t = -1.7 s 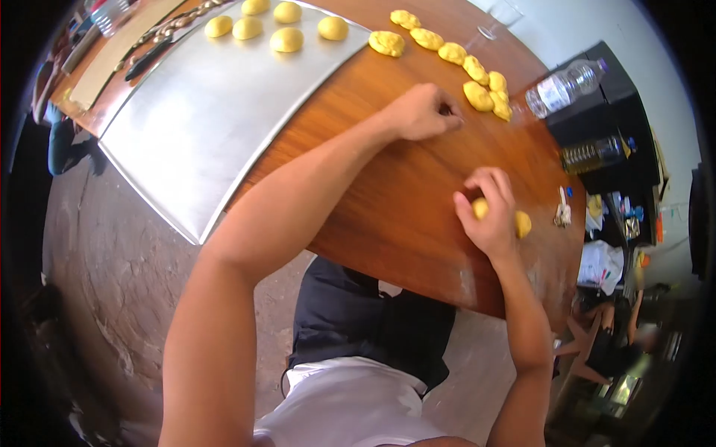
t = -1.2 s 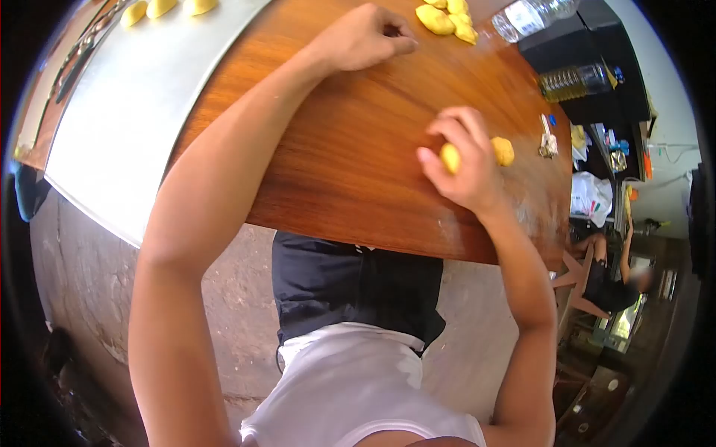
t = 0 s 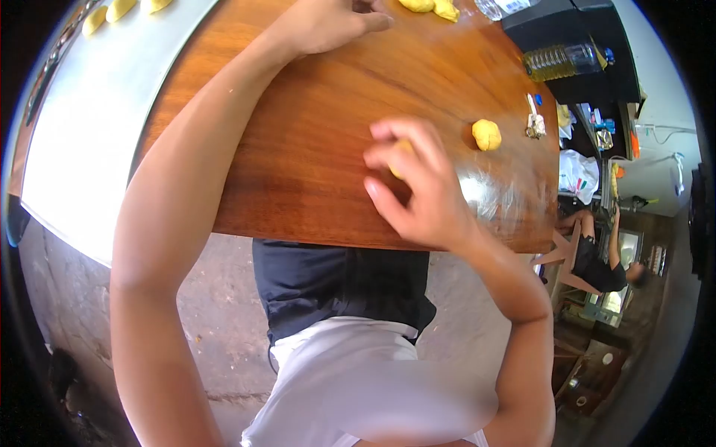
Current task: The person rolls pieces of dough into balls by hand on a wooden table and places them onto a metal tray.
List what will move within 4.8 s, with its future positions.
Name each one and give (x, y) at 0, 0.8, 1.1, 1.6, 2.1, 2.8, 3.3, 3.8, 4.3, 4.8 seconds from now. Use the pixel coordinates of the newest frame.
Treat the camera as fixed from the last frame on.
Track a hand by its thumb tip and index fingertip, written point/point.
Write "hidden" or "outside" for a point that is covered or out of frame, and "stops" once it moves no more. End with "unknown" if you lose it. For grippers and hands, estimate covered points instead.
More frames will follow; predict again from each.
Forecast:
smooth yellow dough ball: (403, 160) (415, 137) (437, 155) (417, 100) (409, 125) (398, 160) (412, 144) (418, 142) (417, 150) (415, 139)
left hand: (387, 18)/(378, 25) (391, 54)/(383, 49) (436, 174)/(448, 132) (427, 120)/(419, 84) (442, 114)/(438, 91) (422, 160)/(436, 136) (429, 154)/(433, 125) (429, 154)/(444, 124) (428, 155)/(445, 132) (425, 147)/(437, 121)
right hand: (373, 184)/(377, 161) (391, 135)/(395, 98) (478, 111)/(473, 84) (508, 73)/(501, 74) (497, 72)/(493, 73) (498, 77)/(493, 77) (495, 78)/(490, 75) stops

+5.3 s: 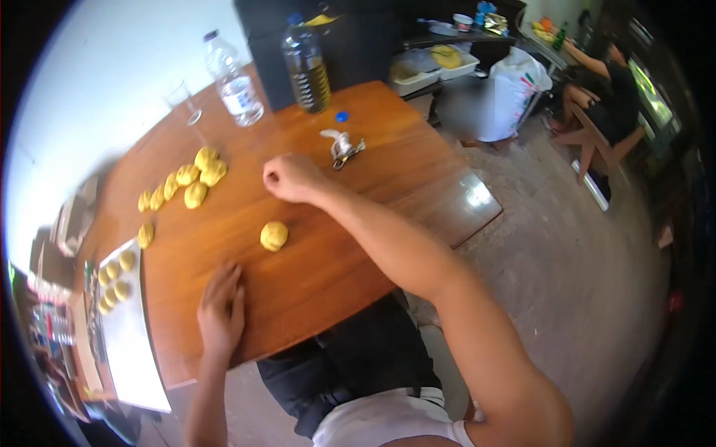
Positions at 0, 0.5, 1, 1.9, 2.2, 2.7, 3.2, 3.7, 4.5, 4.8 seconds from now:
smooth yellow dough ball: (224, 285) (226, 277) (212, 283) (189, 292) (216, 289) (219, 272) (212, 250) (204, 258) (222, 317) (215, 267)
left hand: (238, 290)/(236, 271) (237, 271)/(235, 253) (232, 265)/(233, 246) (194, 278)/(188, 264) (226, 283)/(222, 263) (231, 260)/(227, 241) (221, 242)/(215, 232) (216, 248)/(213, 234) (232, 310)/(226, 292) (225, 257)/(225, 239)

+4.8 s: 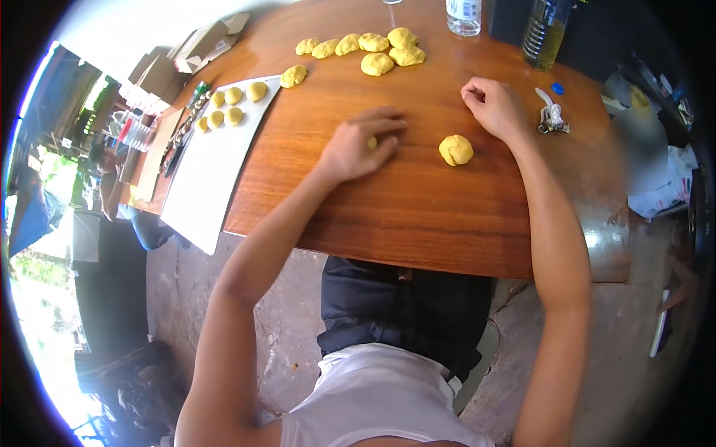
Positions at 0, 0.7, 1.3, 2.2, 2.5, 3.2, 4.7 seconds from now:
smooth yellow dough ball: (370, 142) hidden hidden (348, 146) (345, 200) (317, 180) (376, 166)
left hand: (388, 139)/(398, 121) (376, 192)/(392, 172) (361, 201)/(380, 180) (361, 118)/(367, 105) (351, 202)/(362, 179) (320, 184)/(324, 160) (396, 165)/(408, 144)

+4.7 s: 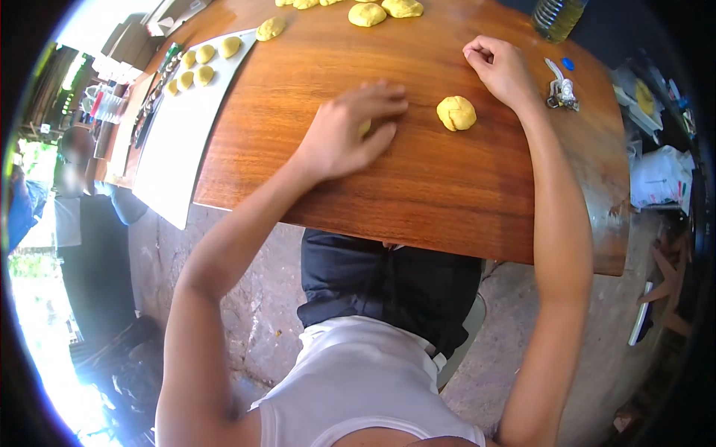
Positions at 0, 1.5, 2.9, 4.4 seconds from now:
smooth yellow dough ball: (361, 126) (325, 124) (362, 101) (355, 128)
left hand: (385, 125)/(401, 102) (344, 116)/(338, 104) (399, 108)/(399, 68) (388, 136)/(391, 86)

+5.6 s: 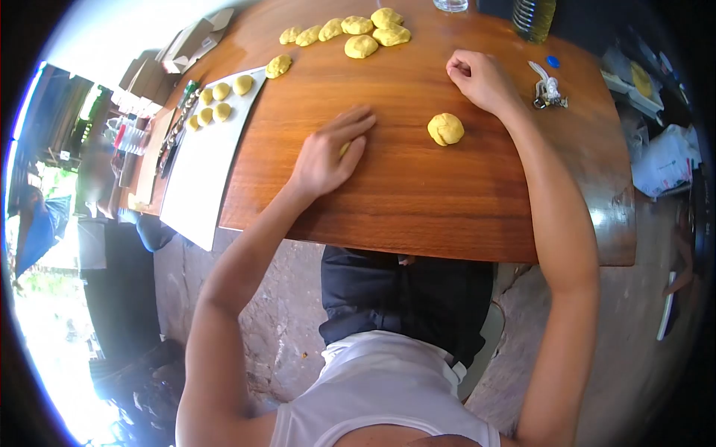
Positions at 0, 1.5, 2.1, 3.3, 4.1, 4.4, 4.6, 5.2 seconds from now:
smooth yellow dough ball: (343, 146) (368, 209) (396, 208) (356, 149) (336, 165) (330, 171) (372, 157) hidden
left hand: (361, 142)/(369, 118) (372, 236)/(389, 205) (415, 216)/(425, 201) (372, 139)/(379, 119) (390, 166)/(396, 139) (348, 162)/(349, 138) (386, 148)/(388, 118) (382, 149)/(385, 123)

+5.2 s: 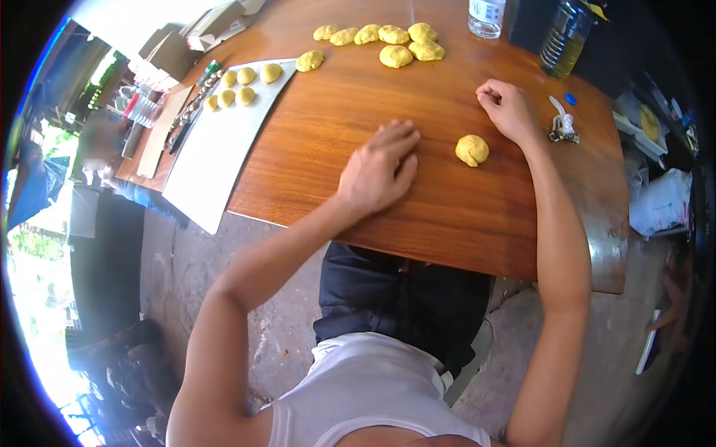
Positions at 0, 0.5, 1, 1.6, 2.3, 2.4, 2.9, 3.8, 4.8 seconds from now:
left hand: (409, 157)/(415, 134) (413, 128)/(414, 111) (403, 132)/(402, 110) (411, 128)/(411, 110) (416, 149)/(416, 134) (395, 194)/(396, 178) (393, 164)/(389, 136) (335, 193)/(327, 166) (365, 188)/(363, 145)

